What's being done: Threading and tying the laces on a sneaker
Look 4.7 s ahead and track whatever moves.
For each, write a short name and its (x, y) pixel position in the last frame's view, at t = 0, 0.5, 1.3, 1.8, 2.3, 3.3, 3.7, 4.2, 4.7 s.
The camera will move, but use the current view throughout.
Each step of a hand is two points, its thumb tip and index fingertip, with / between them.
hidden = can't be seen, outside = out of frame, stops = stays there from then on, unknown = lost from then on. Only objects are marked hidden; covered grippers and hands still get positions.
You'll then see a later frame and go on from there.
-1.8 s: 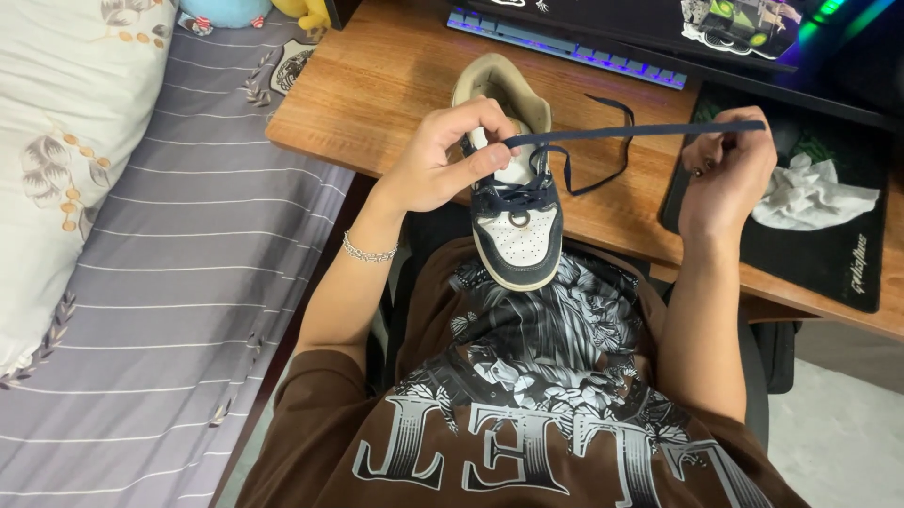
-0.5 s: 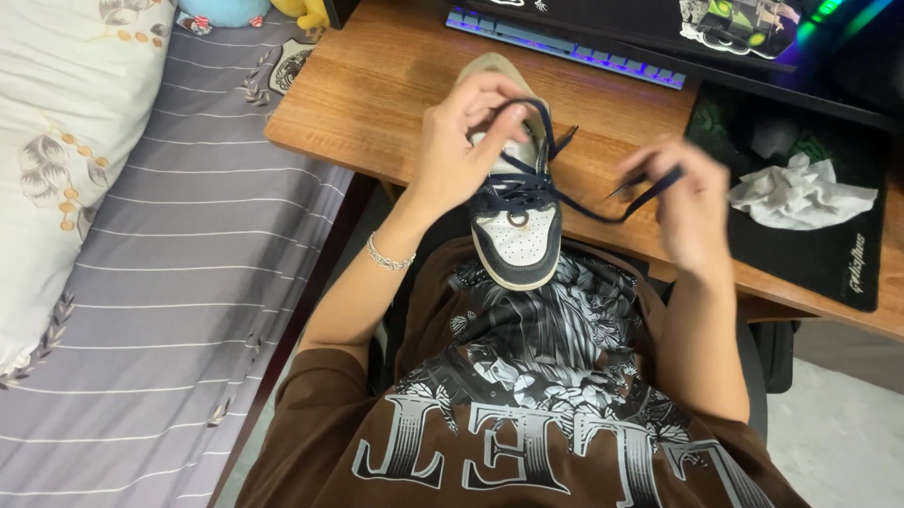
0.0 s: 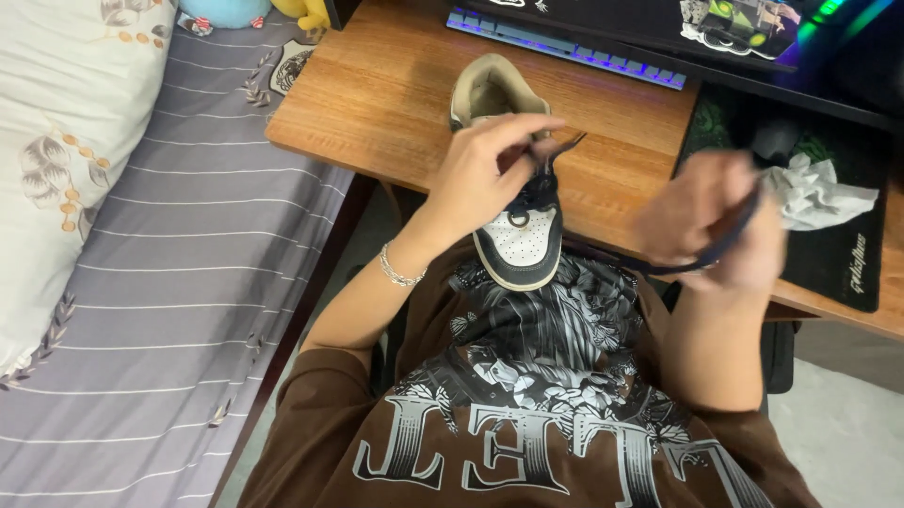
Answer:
navy shoelace: (542, 192) (557, 203) (535, 176) (543, 182) (519, 175) (515, 172) (515, 172) (525, 174) (533, 178)
left hand: (546, 156)/(564, 127) (547, 182)/(561, 104) (504, 111)/(520, 99) (544, 167)/(528, 162) (451, 122)/(450, 128) (401, 129)/(370, 165) (341, 50)/(418, 53) (508, 133)/(512, 137) (533, 168)/(531, 153)
right hand: (731, 171)/(704, 233) (848, 94)/(832, 108) (721, 73)/(697, 46) (735, 122)/(739, 146) (654, 128)/(644, 130) (557, 173)/(568, 161) (565, 169)/(568, 159) (551, 163)/(568, 160) (548, 168)/(562, 153)

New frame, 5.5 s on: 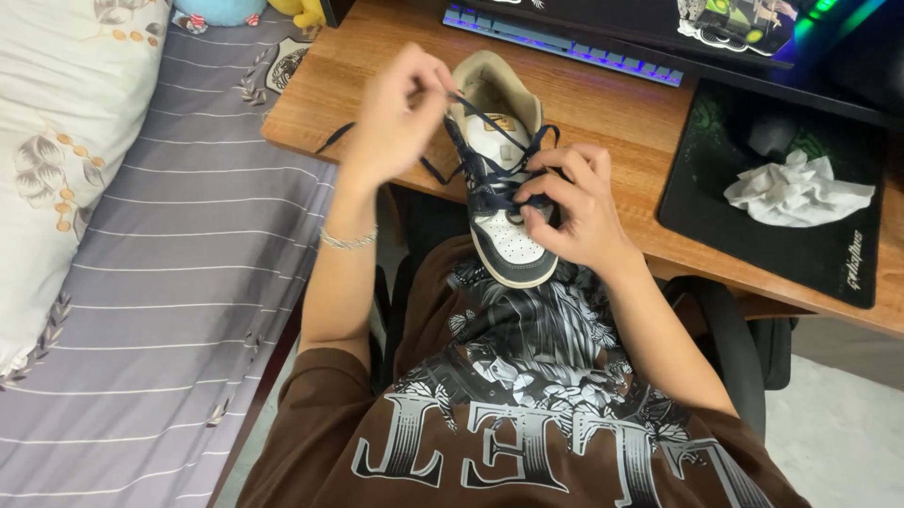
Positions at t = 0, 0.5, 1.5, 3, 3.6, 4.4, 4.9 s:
navy shoelace: (503, 169) (491, 166) (497, 176) (509, 170) (531, 168) (517, 167) (517, 175)
left hand: (432, 92)/(443, 95) (198, 46)/(197, 57) (485, 123)/(475, 124) (414, 111)/(415, 141) (504, 205)/(496, 213) (407, 140)/(416, 147) (416, 144)/(434, 146)
right hand: (525, 204)/(524, 201) (521, 203)/(523, 202) (519, 152)/(513, 138) (696, 124)/(700, 115) (503, 222)/(489, 212) (678, 139)/(656, 191) (649, 134)/(635, 184)

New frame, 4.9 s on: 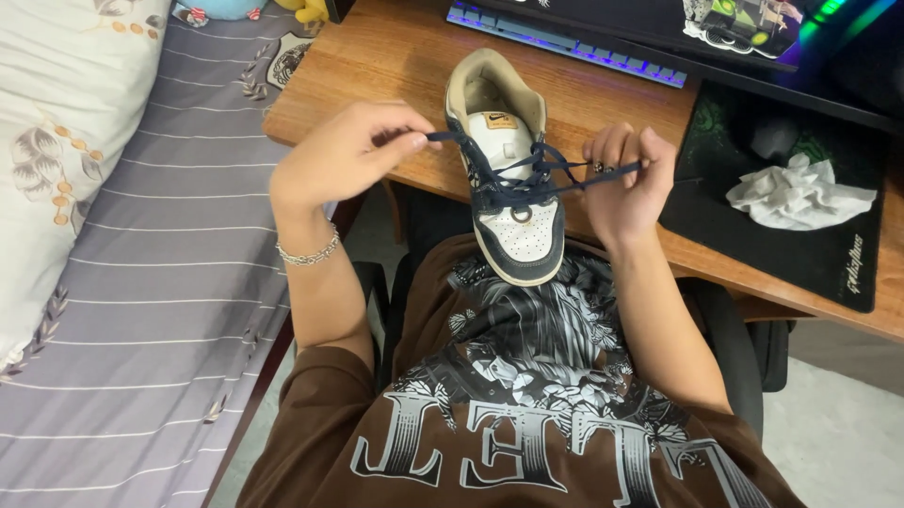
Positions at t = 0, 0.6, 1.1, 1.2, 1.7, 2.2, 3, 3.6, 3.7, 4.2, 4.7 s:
navy shoelace: (520, 175) (515, 178) (489, 177) (487, 177) (484, 177) (485, 176) (487, 178) (488, 189) (489, 190) (508, 175) (529, 159)
left hand: (419, 142)/(437, 145) (462, 171)/(465, 181) (473, 172)/(461, 165) (475, 175)/(459, 167) (474, 171)/(452, 174) (475, 169)/(450, 175) (479, 178)/(480, 168) (481, 169)/(464, 167) (481, 175)/(475, 156) (473, 136)/(478, 165) (490, 184)/(477, 160)
right hand: (653, 136)/(638, 186) (554, 152)/(578, 136) (505, 172)/(495, 164) (504, 174)/(493, 166) (503, 175)/(486, 165) (502, 175)/(486, 162) (491, 161)/(485, 155) (484, 161)/(478, 160) (484, 160)/(483, 162) (544, 111)/(541, 113) (866, 49)/(846, 42)

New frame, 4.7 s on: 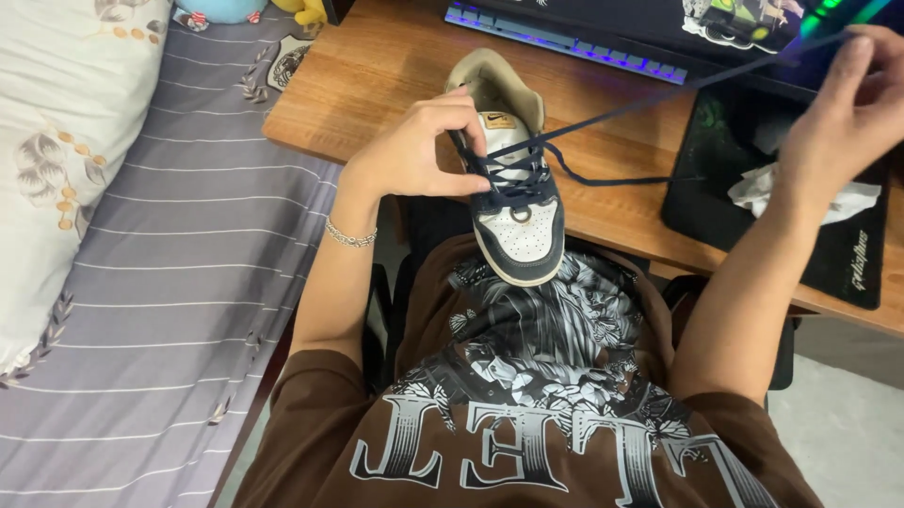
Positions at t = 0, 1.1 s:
left hand: (489, 183)/(475, 159) (496, 140)/(510, 135)
right hand: (866, 42)/(846, 35) (889, 87)/(854, 98)

